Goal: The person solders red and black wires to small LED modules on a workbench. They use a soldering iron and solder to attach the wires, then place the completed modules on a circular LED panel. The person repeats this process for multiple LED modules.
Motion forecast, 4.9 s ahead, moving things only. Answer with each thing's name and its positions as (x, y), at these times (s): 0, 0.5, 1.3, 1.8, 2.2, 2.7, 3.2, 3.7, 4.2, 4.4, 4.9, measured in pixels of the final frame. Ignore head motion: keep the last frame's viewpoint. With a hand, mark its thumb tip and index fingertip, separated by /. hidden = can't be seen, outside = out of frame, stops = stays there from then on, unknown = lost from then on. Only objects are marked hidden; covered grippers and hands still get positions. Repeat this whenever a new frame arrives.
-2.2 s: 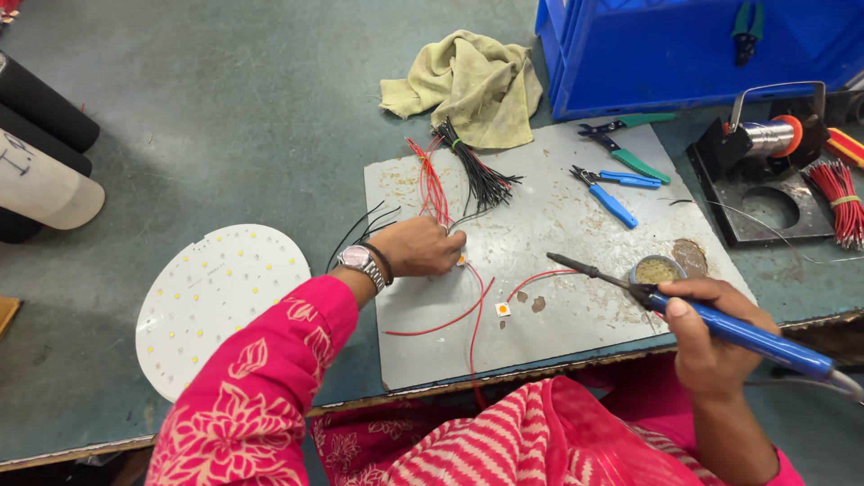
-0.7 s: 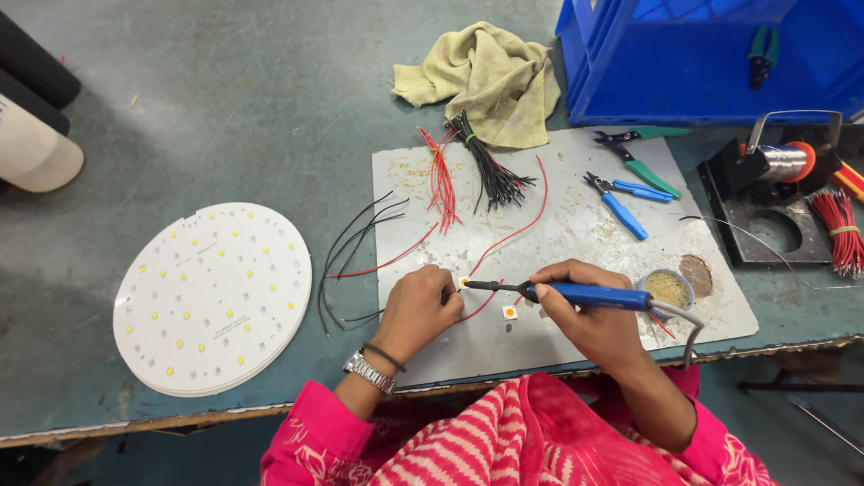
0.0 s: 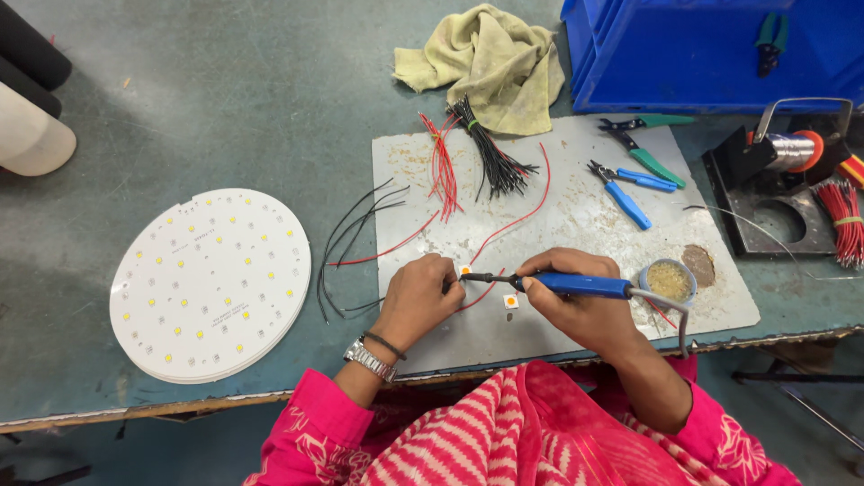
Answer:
blue soldering iron: (548, 282) (584, 278) (609, 312) (599, 311) (600, 306) (592, 311) (589, 313) (605, 314) (607, 305) stops
pair of black wires: (339, 232) (339, 232) (339, 232) (339, 232) (339, 232) (350, 212) (356, 208) (323, 186) (289, 192) (270, 203) (249, 230)
single black wire: (374, 302) (400, 262) (396, 245) (394, 233) stops
left hand: (456, 283)/(447, 286) (427, 247)/(418, 251) (419, 224)/(415, 219) (252, 164)/(250, 159) (307, 206)/(304, 191) (349, 206)/(355, 196) (369, 195)/(363, 194) (341, 127)/(334, 127) (280, 127)/(274, 133) (263, 140)/(256, 144) (239, 175)/(237, 179)
right hand: (528, 281)/(525, 270) (561, 274)/(558, 263) (604, 311)/(605, 300) (600, 316)/(602, 309) (602, 315)/(604, 308) (587, 313)/(592, 299) (585, 316)/(589, 301) (597, 312)/(600, 303) (600, 306)/(602, 301) stops

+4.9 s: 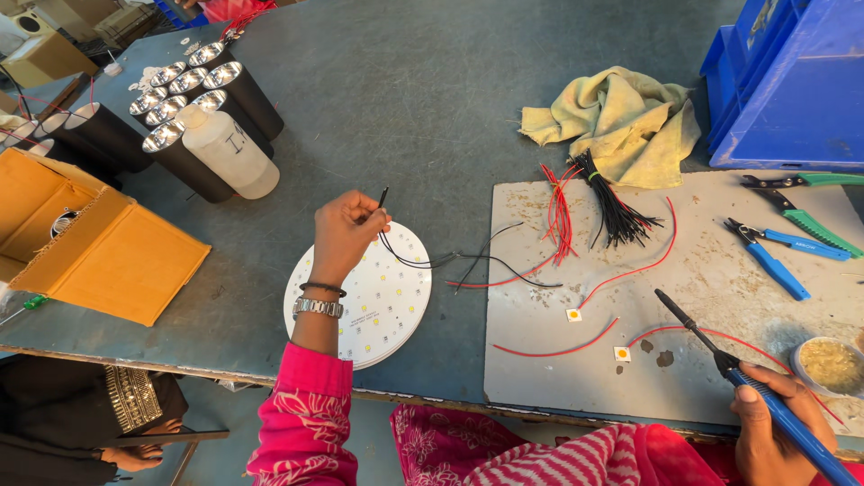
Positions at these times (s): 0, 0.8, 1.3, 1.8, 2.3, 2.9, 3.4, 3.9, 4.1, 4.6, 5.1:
blue soldering iron: (749, 385) (751, 392) (695, 379) (620, 354) (622, 361) outside outside outside outside outside outside
pair of black wires: (393, 251) (423, 364) (507, 391) (545, 391) (549, 391) (306, 355) (477, 372) (476, 395) (489, 393) (495, 390) (533, 411)
left hand: (382, 209)/(380, 212) (349, 338)/(350, 334) (503, 360)/(501, 359) (545, 373)/(542, 369) (552, 374)/(549, 368) (360, 356)/(353, 347) (494, 358)/(488, 350) (503, 387)/(498, 385) (509, 387)/(503, 386) (505, 388)/(498, 385) (545, 407)/(541, 395)
right hand: (742, 389)/(747, 385) (730, 401)/(759, 387) (664, 378)/(683, 357) (591, 357)/(600, 348) (592, 368)/(605, 359) (789, 411)/(851, 398) (771, 408)/outside (803, 429)/outside (816, 449)/outside (798, 413)/outside (756, 398)/outside

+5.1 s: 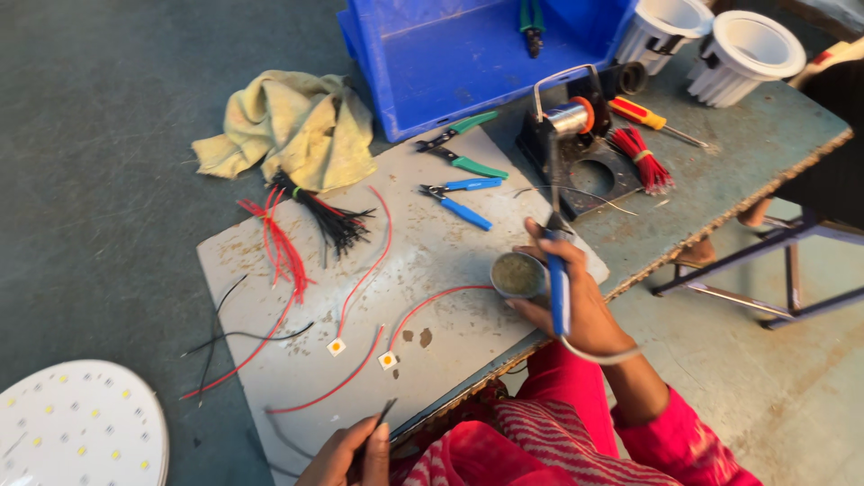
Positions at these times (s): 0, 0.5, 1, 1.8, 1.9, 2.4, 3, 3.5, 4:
blue soldering iron: (556, 250) (530, 322) (521, 331) (512, 336) (510, 340) (510, 340) (504, 343) (491, 346) (491, 341)
small round flux tin: (517, 274) (475, 369) (471, 381) (467, 382) (466, 384) (466, 385) (463, 385) (452, 392) (453, 387)
pair of black wires: (365, 446) (342, 430) (340, 434) (335, 434) (336, 435) (335, 434) (333, 431) stops
left hand: (380, 425)/(372, 416) (437, 401)/(429, 412) (439, 402)/(428, 409) (429, 400)/(421, 409) (429, 399)/(421, 407) (428, 399)/(420, 408) (421, 400)/(409, 408) (420, 398)/(407, 403) (419, 395)/(406, 398)
right hand: (510, 309)/(542, 247) (489, 402)/(516, 352) (487, 412)/(511, 370) (484, 417)/(499, 374) (484, 422)/(496, 378) (482, 420)/(493, 377) (478, 422)/(488, 377) (467, 421)/(478, 381) (468, 419)/(477, 376)

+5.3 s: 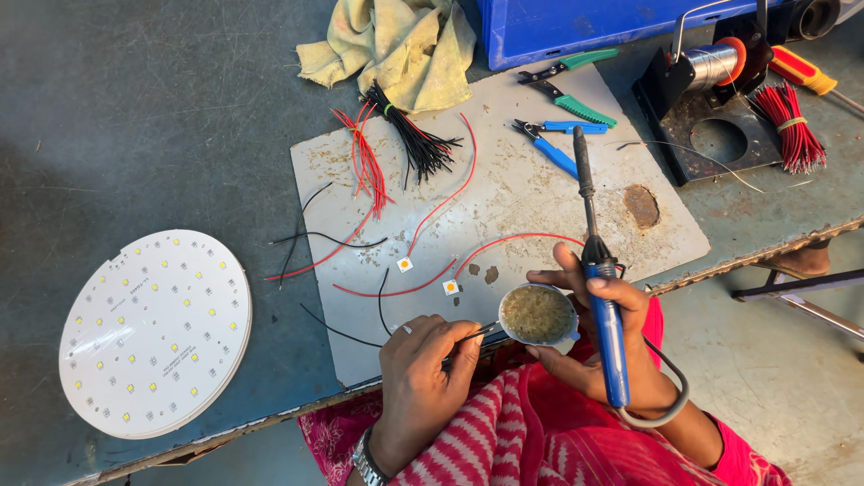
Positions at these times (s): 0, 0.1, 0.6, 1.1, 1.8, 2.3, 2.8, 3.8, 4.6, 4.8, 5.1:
blue soldering iron: (601, 274) (603, 274) (712, 213) (739, 224) (658, 272) (614, 284) (579, 273) (576, 278) (575, 278) (573, 281) (568, 284)
small round flux tin: (537, 316) (540, 315) (643, 220) (670, 221) (662, 219) stops
pair of black wires: (378, 337) (378, 338) (295, 338) (353, 331) (359, 320) (360, 318) (367, 315) (373, 313) stops
left hand: (477, 337)/(471, 328) (477, 337)/(471, 328) (371, 296)/(366, 290) (441, 315)/(434, 312) (445, 313)/(441, 303) (448, 314)/(441, 310) (454, 308)/(448, 304) stops
right hand: (533, 354)/(588, 288) (535, 353)/(591, 288) (622, 253)/(699, 204) (651, 246)/(726, 211) (641, 284)/(648, 247) (591, 280)/(585, 272) (554, 274)/(552, 266) (547, 280)/(544, 271) (546, 282)/(542, 272) (543, 284)/(539, 274) (537, 288)/(531, 276)

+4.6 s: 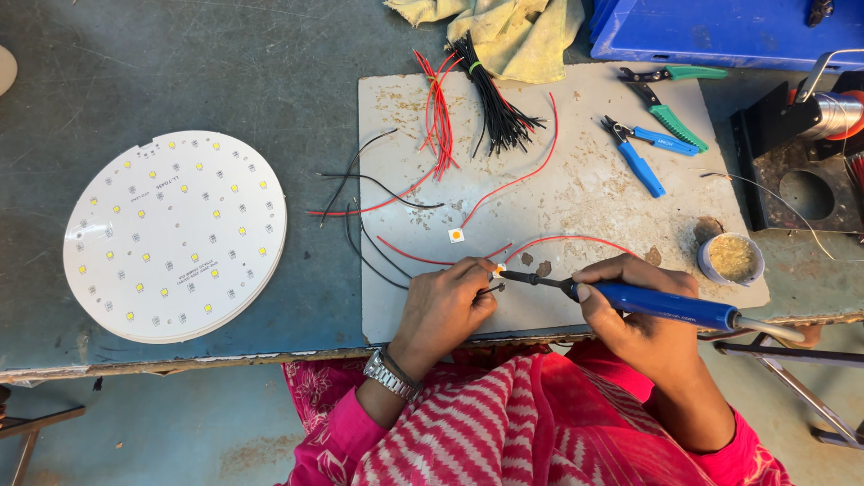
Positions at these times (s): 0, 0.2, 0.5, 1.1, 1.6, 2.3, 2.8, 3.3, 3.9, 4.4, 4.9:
blue soldering iron: (617, 294) (615, 296) (608, 297) (609, 295) (610, 296) (648, 290) (534, 222) (551, 216) (540, 217) (480, 217) (487, 220)
small LED module with red wire: (498, 270) (500, 270) (498, 270) (499, 270) (500, 269) (499, 271) (419, 196) (422, 209) stops
pair of black wires: (394, 277) (395, 277) (394, 277) (393, 276) (393, 275) (392, 272) (355, 292) (358, 307) (357, 313) (350, 315) (357, 312)
left hand: (483, 289)/(475, 291) (482, 291)/(475, 292) (481, 289)/(474, 292) (481, 288)/(475, 289) (480, 289)/(475, 290) (482, 290)/(476, 289) (421, 237)/(423, 220) (441, 264)/(437, 240) (446, 273)/(443, 267) (431, 251)/(429, 245) (444, 262)/(444, 249)
right hand: (585, 290)/(583, 279) (582, 291)/(579, 280) (575, 294)/(572, 280) (578, 289)/(574, 278) (579, 289)/(575, 278) (620, 279)/(620, 266) (517, 245)/(523, 215) (529, 236)/(539, 210) (522, 245)/(530, 217) (479, 271)/(466, 225) (484, 268)/(476, 226)

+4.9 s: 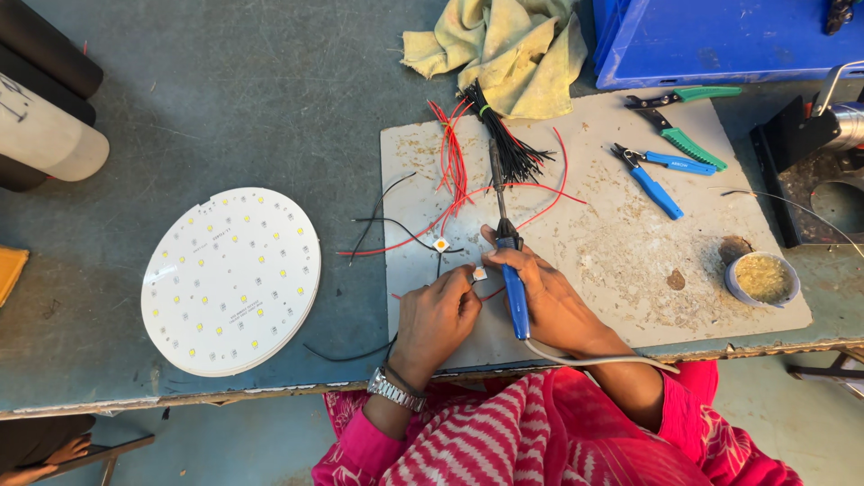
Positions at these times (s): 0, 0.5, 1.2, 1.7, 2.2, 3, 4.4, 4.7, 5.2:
blue soldering iron: (509, 248) (568, 262) (600, 282) (586, 276) (582, 272) (576, 274) (588, 271) (596, 271) (588, 269)
left hand: (470, 291)/(469, 279) (476, 288)/(471, 281) (477, 290)/(476, 284) (481, 290)/(480, 277) (480, 287)/(479, 278) (478, 285)/(479, 278) (484, 286)/(483, 279) stops
right hand: (510, 296)/(498, 255) (547, 286)/(551, 260) (582, 279)/(573, 266) (557, 275)/(550, 263) (551, 273)/(544, 260) (546, 273)/(541, 262) (561, 271)/(553, 259) (570, 269)/(561, 258) (562, 268)/(554, 257)

